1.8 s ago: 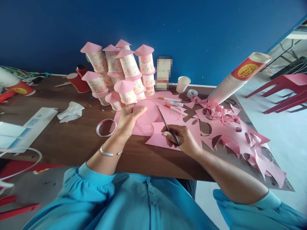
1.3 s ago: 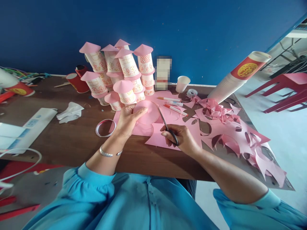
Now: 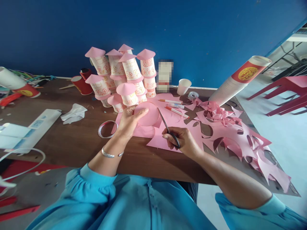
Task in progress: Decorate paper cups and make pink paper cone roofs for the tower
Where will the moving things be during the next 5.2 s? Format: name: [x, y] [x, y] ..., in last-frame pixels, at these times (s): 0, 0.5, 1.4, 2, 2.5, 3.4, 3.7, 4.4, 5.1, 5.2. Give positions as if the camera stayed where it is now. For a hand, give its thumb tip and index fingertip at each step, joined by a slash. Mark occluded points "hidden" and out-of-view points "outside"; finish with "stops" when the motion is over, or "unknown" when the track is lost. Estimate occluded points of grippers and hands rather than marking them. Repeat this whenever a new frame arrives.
black-handled scissors: [168, 130] [168, 130] [168, 130] [172, 125] [175, 116] [171, 116] [177, 125] [177, 97] [173, 102] [170, 105]
pink paper circle: [147, 114] [148, 115] [148, 115] [149, 111] [150, 110] [148, 111] [147, 109] [157, 105] [154, 105] [153, 104]
pink paper sheet with cut edge: [187, 138] [187, 138] [187, 138] [187, 138] [187, 138] [187, 138] [181, 145] stops
left hand: [150, 110]/[147, 113] [150, 111]/[145, 117] [151, 112]/[145, 116] [145, 106]/[143, 109] [149, 109]/[146, 107] [146, 108]/[141, 109] [146, 108]/[140, 109] [154, 105]/[152, 99] [155, 103]/[155, 103] [153, 102]/[154, 102]
right hand: [160, 135]/[165, 140] [161, 135]/[165, 139] [162, 133]/[165, 140] [162, 127]/[170, 124] [165, 119]/[172, 115] [161, 120]/[164, 116] [171, 132]/[172, 127] [165, 103]/[170, 100] [167, 105]/[165, 105] [165, 109]/[162, 107]

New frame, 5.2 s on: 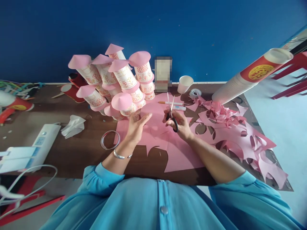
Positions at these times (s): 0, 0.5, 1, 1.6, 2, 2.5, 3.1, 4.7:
black-handled scissors: [171, 114] [170, 121] [168, 129] [168, 129] [168, 129] [168, 129] [168, 129] [175, 132]
left hand: [153, 113]/[153, 111] [149, 111]/[149, 111] [152, 112]/[152, 113] [153, 113]/[152, 116] [154, 114]/[152, 117] [153, 114]/[152, 118] [154, 114]/[155, 115] [159, 125]/[154, 120]
right hand: [166, 121]/[163, 115] [163, 127]/[160, 122] [163, 139]/[161, 132] [164, 138]/[162, 134] [164, 138]/[162, 133] [165, 138]/[163, 134] [164, 137]/[162, 132] [180, 133]/[179, 131]

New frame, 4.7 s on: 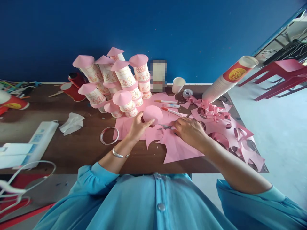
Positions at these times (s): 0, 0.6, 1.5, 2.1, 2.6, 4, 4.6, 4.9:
black-handled scissors: [171, 127] [179, 126] [180, 122] stops
pink paper circle: [153, 115] [154, 120] [155, 126] [150, 126] hidden hidden hidden hidden
glue stick: [173, 105] [173, 105] [173, 105] [168, 108] [163, 125] [165, 123] [161, 126] [162, 127]
right hand: [175, 128]/[174, 127] [184, 127]/[181, 128] [189, 115]/[185, 119] [173, 109]/[171, 107] [168, 126]/[164, 125] [169, 124]/[168, 121] [168, 126]/[169, 129] [169, 123]/[170, 131]

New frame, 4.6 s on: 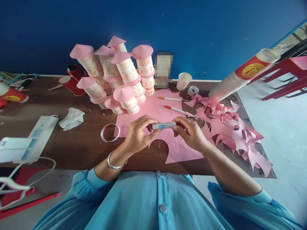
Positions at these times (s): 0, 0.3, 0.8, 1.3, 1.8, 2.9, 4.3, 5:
glue stick: [165, 126] [165, 127] [164, 127] [165, 129] [165, 127] [161, 124] [160, 125] [171, 115]
clear glue stick cap: [154, 127] [156, 127] [156, 128] [158, 129] [156, 127] [143, 122] stops
left hand: [161, 128]/[160, 127] [162, 128]/[162, 127] [161, 127]/[161, 127] [163, 130]/[164, 129] [162, 129]/[163, 126] [152, 136]/[154, 134] stops
right hand: [172, 126]/[172, 128] [174, 123]/[174, 131] [173, 120]/[175, 132] [170, 121]/[173, 136] [171, 125]/[166, 129] [157, 125]/[159, 125] [156, 125]/[158, 126] [164, 117]/[165, 117]

